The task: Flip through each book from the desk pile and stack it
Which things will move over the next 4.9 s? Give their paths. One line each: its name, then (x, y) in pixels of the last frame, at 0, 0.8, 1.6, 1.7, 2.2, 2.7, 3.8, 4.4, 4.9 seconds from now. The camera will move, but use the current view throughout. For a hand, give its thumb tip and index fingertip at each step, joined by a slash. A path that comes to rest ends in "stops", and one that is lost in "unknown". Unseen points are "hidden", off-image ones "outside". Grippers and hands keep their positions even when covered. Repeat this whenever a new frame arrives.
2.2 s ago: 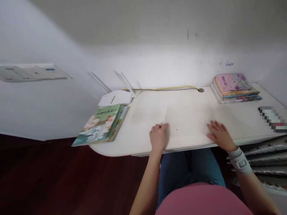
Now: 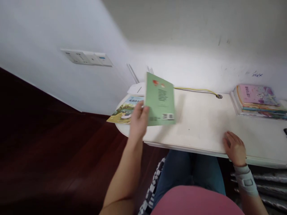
green picture book: hidden (195, 119) (194, 121) (194, 121) (193, 120) (189, 119) (184, 117) (194, 118) (192, 118)
right hand: (224, 139)/(225, 134) (224, 139)/(223, 134) (197, 138)/(200, 125) (197, 138)/(200, 125) (198, 139)/(199, 128) (199, 139)/(198, 127) (194, 138)/(196, 125) (221, 131)/(219, 125) (217, 133)/(214, 130)

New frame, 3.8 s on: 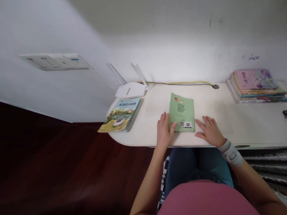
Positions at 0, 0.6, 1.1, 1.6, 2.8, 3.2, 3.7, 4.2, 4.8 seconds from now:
green picture book: (182, 113) (193, 114) (191, 113) (191, 113) (192, 116) (193, 117) (192, 117) (194, 117) (195, 117)
left hand: (175, 122)/(169, 112) (215, 134)/(214, 119) (192, 130)/(186, 115) (211, 131)/(216, 123) (216, 138)/(218, 127) (218, 138)/(218, 126) (218, 139)/(218, 128) (218, 141)/(218, 130) (213, 134)/(215, 124)
right hand: (195, 134)/(196, 120) (222, 123)/(219, 117) (218, 126)/(214, 123) (222, 125)/(219, 118) (217, 131)/(219, 119) (216, 132)/(220, 118) (217, 132)/(220, 118) (216, 132)/(221, 118) (217, 131)/(220, 120)

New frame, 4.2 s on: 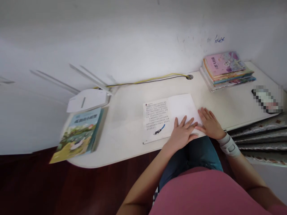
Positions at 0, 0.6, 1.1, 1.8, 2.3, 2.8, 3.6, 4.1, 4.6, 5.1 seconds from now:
green picture book: (170, 117) (171, 116) (171, 116) (174, 117) (173, 116) (173, 115) (175, 115) (176, 114) stops
left hand: (197, 136)/(197, 124) (191, 131)/(192, 119) (156, 126)/(151, 118) (152, 128)/(143, 119) (159, 125)/(152, 117) (156, 127)/(147, 119) (156, 127)/(150, 121) (157, 127)/(151, 121) (157, 127)/(153, 122) (159, 128)/(153, 122)
right hand: (195, 127)/(198, 110) (196, 125)/(198, 113) (187, 130)/(184, 120) (189, 129)/(187, 120) (189, 129)/(187, 119) (180, 135)/(177, 126) (181, 133)/(179, 126) (182, 132)/(180, 125) (183, 131)/(181, 125) (185, 131)/(182, 125)

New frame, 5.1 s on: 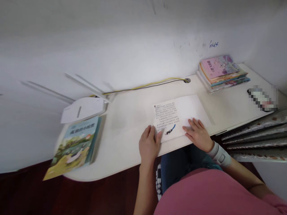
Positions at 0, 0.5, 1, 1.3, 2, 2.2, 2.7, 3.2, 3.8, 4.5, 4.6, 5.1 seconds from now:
green picture book: (178, 117) (180, 117) (180, 116) (181, 116) (183, 116) (184, 116) (183, 110) (194, 113) (194, 111) (186, 115) stops
clear plastic book cover: (181, 117) (181, 117) (182, 117) (182, 117) (182, 117) (182, 117) (175, 123) (188, 115) (183, 115) (160, 121) (160, 121) (158, 120)
left hand: (160, 133)/(154, 127) (161, 133)/(155, 126) (162, 132)/(156, 126) (162, 133)/(156, 126) (157, 132)/(147, 126) (156, 133)/(149, 125) (165, 118)/(158, 115) (155, 133)/(150, 125) (193, 132)/(184, 120) (163, 130)/(159, 119) (162, 131)/(159, 120) (165, 130)/(160, 121)
right hand: (186, 134)/(183, 128) (188, 133)/(184, 127) (188, 133)/(186, 127) (188, 132)/(186, 127) (191, 132)/(187, 127) (187, 134)/(185, 127) (190, 128)/(190, 114) (215, 122)/(218, 110) (213, 117)/(206, 107) (175, 126)/(172, 111) (175, 127)/(171, 112) (167, 127)/(165, 121)

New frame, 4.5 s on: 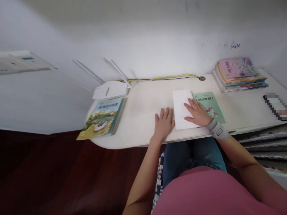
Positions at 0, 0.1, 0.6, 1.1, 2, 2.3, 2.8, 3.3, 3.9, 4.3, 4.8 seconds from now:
clear plastic book cover: (173, 111) (173, 111) (171, 109) (172, 110) (173, 112) (173, 114) (173, 115) (173, 116) stops
left hand: (174, 119)/(172, 109) (173, 119)/(171, 110) (175, 119)/(172, 111) (177, 119)/(171, 111) (176, 113)/(171, 105) (179, 106)/(176, 99) (178, 105)/(174, 98) stops
right hand: (185, 117)/(185, 103) (185, 118)/(184, 104) (178, 116)/(177, 111) (183, 113)/(179, 106) (184, 107)/(183, 93) (182, 107)/(185, 93) (182, 108)/(186, 98) (182, 110)/(187, 100) (183, 110)/(187, 100) (182, 111)/(186, 101) (181, 105)/(185, 96)

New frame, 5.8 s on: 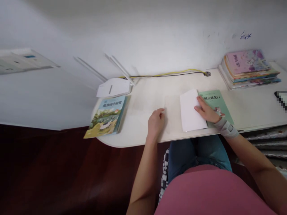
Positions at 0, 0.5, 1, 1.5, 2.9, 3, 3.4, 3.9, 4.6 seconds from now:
clear plastic book cover: (173, 113) (171, 113) (170, 113) (169, 114) (185, 116) (198, 109) (211, 107) (205, 107) (202, 104)
left hand: (161, 115)/(164, 110) (161, 115)/(164, 111) (161, 116)/(164, 112) (159, 115)/(162, 112) (169, 114)/(163, 100) (185, 115)/(171, 97) (205, 112)/(198, 102) (189, 95)/(186, 98) (180, 94)/(182, 92)
right hand: (193, 108)/(196, 97) (187, 110)/(192, 97) (189, 110)/(190, 99) (192, 109)/(191, 99) (199, 134)/(195, 123) (202, 130)/(199, 120) (222, 114)/(233, 102) (220, 101)/(218, 93) (215, 94)/(212, 86)

